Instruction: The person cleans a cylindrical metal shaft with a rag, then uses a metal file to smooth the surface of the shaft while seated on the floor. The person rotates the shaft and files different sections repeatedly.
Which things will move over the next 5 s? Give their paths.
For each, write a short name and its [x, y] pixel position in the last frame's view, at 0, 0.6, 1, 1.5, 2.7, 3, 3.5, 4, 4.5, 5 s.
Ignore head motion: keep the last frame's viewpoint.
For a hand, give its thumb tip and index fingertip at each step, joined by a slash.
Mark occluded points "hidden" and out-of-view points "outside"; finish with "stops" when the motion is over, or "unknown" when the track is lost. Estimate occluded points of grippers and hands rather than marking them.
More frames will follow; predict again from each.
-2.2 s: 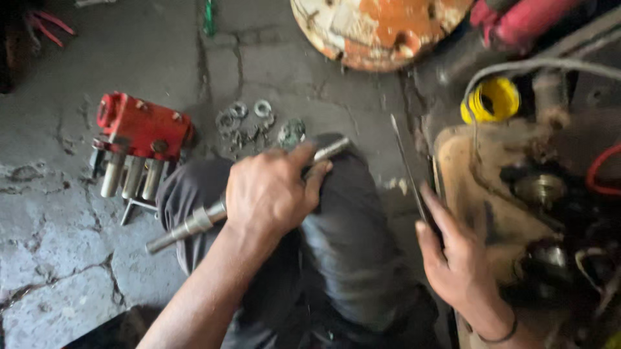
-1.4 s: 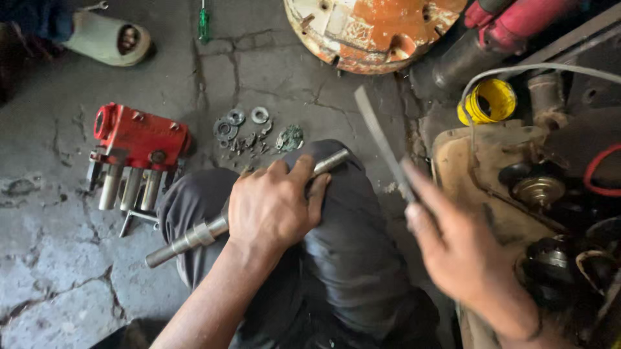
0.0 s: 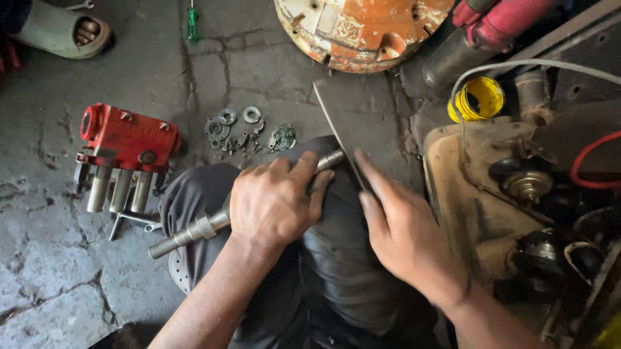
stepped metal shaft: [247, 204] [251, 204] [250, 200] [250, 195] [248, 208] [243, 212] [263, 190] [250, 203] [245, 190] [243, 191]
flat metal file: [365, 188] [365, 176] [389, 198] [388, 175] [366, 183] [371, 177] [394, 196] [398, 195] [369, 176] [371, 173]
teal rag wad: hidden hidden hidden hidden hidden hidden [258, 165] [238, 150] stops
left hand: [329, 171]/[310, 161] [329, 178]/[311, 163] [327, 176]/[310, 159] [326, 178]/[310, 169] [328, 180]/[313, 165] [323, 180]/[304, 166] [224, 133]/[228, 114] [314, 187]/[274, 167] [327, 160]/[291, 162] [326, 163]/[296, 160]
right hand: [366, 192]/[362, 152] [357, 176]/[352, 133] [389, 207]/[376, 167] [382, 178]/[372, 139] [363, 189]/[356, 150] [363, 156]/[349, 134] [382, 184]/[379, 153] [390, 195]/[385, 149] [370, 187]/[368, 125] [351, 156]/[346, 119]

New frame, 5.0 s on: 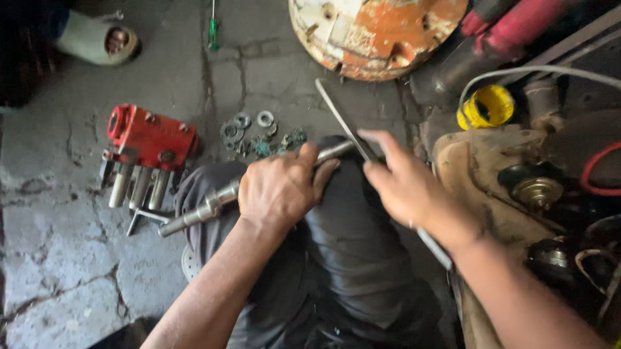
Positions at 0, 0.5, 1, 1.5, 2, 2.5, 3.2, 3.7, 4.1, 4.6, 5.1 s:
stepped metal shaft: [258, 188] [262, 186] [263, 191] [244, 195] [279, 190] [283, 189] [266, 194] [264, 193] [257, 196] [256, 190] [253, 188]
flat metal file: [380, 173] [374, 170] [379, 184] [374, 182] [361, 169] [358, 167] [392, 205] [386, 203] [395, 163] [377, 160] [368, 152]
left hand: [337, 163]/[308, 160] [342, 165]/[313, 162] [341, 164]/[311, 161] [334, 169]/[306, 167] [340, 186]/[322, 170] [344, 186]/[328, 162] [344, 173]/[319, 161] [343, 167]/[316, 157] [338, 162]/[316, 156] stops
right hand: [361, 155]/[357, 120] [364, 157]/[363, 124] [369, 191]/[374, 144] [385, 216]/[375, 153] [390, 194]/[377, 170] [380, 189]/[364, 168] [395, 228]/[393, 179] [389, 233]/[386, 181] [389, 165]/[381, 138] [374, 158]/[366, 137] [369, 163]/[362, 136]

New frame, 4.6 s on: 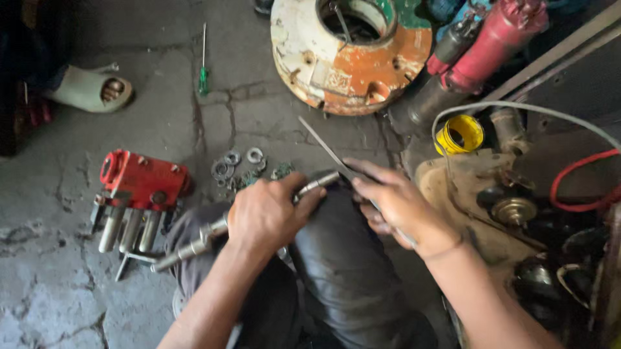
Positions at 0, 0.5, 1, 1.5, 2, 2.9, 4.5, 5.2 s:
stepped metal shaft: [246, 222] [244, 220] [247, 225] [247, 225] [246, 227] [249, 224] [280, 209] [285, 211]
flat metal file: [361, 188] [351, 180] [350, 199] [364, 217] [383, 206] [388, 221] [362, 194] [363, 195]
left hand: [325, 192]/[307, 183] [323, 192]/[304, 184] [326, 193]/[305, 192] [323, 197]/[294, 187] [319, 200]/[298, 192] stops
right hand: [357, 187]/[350, 167] [353, 191]/[346, 166] [342, 209]/[340, 173] [361, 233]/[362, 188] [375, 214]/[370, 181] [388, 227]/[379, 203] [372, 200]/[376, 215] [377, 196]/[356, 194]

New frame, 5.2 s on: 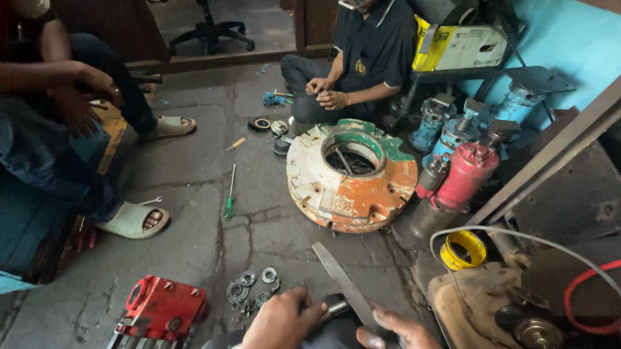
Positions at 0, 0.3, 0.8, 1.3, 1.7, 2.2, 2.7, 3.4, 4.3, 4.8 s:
stepped metal shaft: [291, 328] [267, 342] [256, 344] [262, 332] [255, 337] [252, 330] [254, 332] [250, 346] [265, 341] [309, 318]
flat metal file: [363, 310] [368, 323] [368, 324] [370, 313] [364, 322] [358, 312] [381, 345] [366, 309] [372, 308] [370, 282]
left hand: [324, 307]/[306, 311] [322, 310]/[301, 316] [322, 308]/[299, 313] [324, 296]/[304, 296] [324, 303]/[307, 299] [324, 309]/[299, 296] [322, 302]/[299, 302] [321, 306]/[299, 299] [328, 316]/[306, 308] [331, 321]/[311, 311]
right hand: [376, 311]/[357, 309] [377, 315]/[366, 311] [377, 311]/[371, 315] [371, 305]/[372, 307] [361, 318]/[348, 306] [357, 331]/[350, 287] outside/[368, 309] [358, 316]/[352, 272] [369, 334]/[361, 290] [379, 318]/[381, 275]

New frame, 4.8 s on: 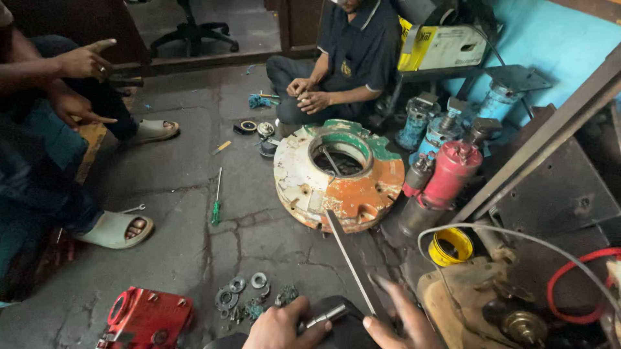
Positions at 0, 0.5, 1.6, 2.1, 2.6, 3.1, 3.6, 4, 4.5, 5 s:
stepped metal shaft: [303, 328] [278, 335] outside outside outside outside outside [274, 346] outside outside
flat metal file: [364, 289] [384, 296] [353, 344] outside [369, 338] [372, 323] [358, 323] [359, 319] [369, 329] [374, 338]
left hand: [325, 330]/[305, 320] [324, 325]/[302, 313] [320, 320]/[297, 310] [318, 320]/[295, 313] [317, 323]/[294, 313] [317, 326]/[294, 321] [321, 326]/[299, 317] [324, 329]/[302, 318] [324, 326]/[300, 317] [325, 323]/[300, 311]
right hand: [374, 326]/[374, 281] [380, 329]/[381, 298] outside/[342, 298] outside/[356, 304] outside/[355, 295] [352, 313]/[349, 277] [352, 330]/[348, 279] [352, 332]/[353, 282] [351, 335]/[351, 282] [352, 342]/[347, 287]

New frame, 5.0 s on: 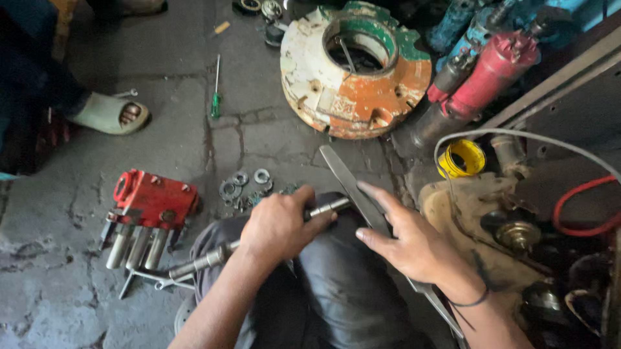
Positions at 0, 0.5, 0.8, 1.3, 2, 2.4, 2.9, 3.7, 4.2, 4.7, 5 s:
stepped metal shaft: [260, 238] [254, 236] [256, 245] [282, 235] [286, 235] [313, 236] [295, 224] [263, 234] [267, 234] [270, 239] [286, 229]
flat metal file: [386, 235] [366, 215] [393, 196] [398, 206] [386, 213] [404, 204] [400, 192] [401, 203] [375, 227] [368, 221] [359, 215]
left hand: [334, 217]/[307, 205] [333, 221]/[304, 212] [330, 225]/[301, 213] [333, 232]/[305, 211] [337, 230]/[307, 216] [341, 234]/[318, 208] [336, 227]/[308, 217] [336, 220]/[305, 203] [342, 217]/[312, 201] [340, 220]/[310, 208] [335, 222]/[309, 205]
right hand: [362, 236]/[361, 184] [349, 222]/[349, 175] [380, 209]/[403, 157] [383, 215]/[395, 154] [377, 233]/[377, 173] [393, 227]/[418, 166] [390, 216]/[409, 151] [386, 227]/[410, 167] [365, 229]/[368, 184] [359, 236]/[362, 182] [356, 239]/[360, 185]

